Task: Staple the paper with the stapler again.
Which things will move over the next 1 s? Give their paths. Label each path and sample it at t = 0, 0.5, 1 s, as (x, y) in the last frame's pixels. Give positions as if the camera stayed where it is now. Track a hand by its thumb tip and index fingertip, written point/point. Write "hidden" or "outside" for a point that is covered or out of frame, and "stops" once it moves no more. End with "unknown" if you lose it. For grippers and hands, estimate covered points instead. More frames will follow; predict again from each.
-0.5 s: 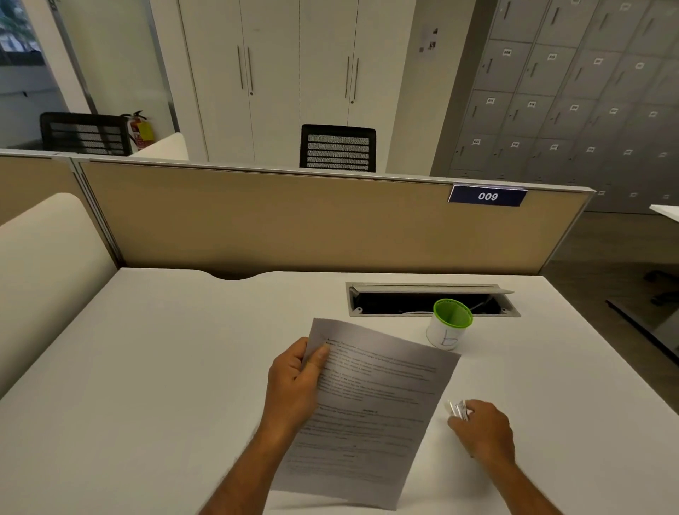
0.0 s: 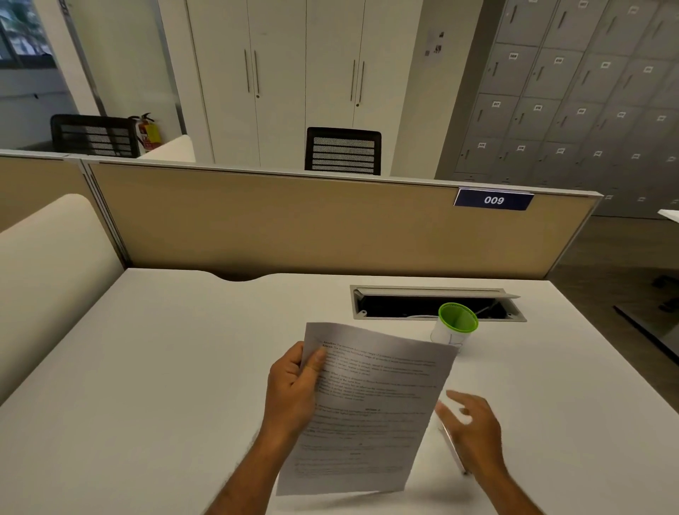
printed paper sheets: (364, 410) (370, 384) (363, 402)
left hand: (319, 349)/(330, 350) (314, 364)/(318, 351) (321, 378)/(321, 375)
right hand: (437, 405)/(444, 397) (412, 398)/(407, 394) (403, 406)/(404, 397)

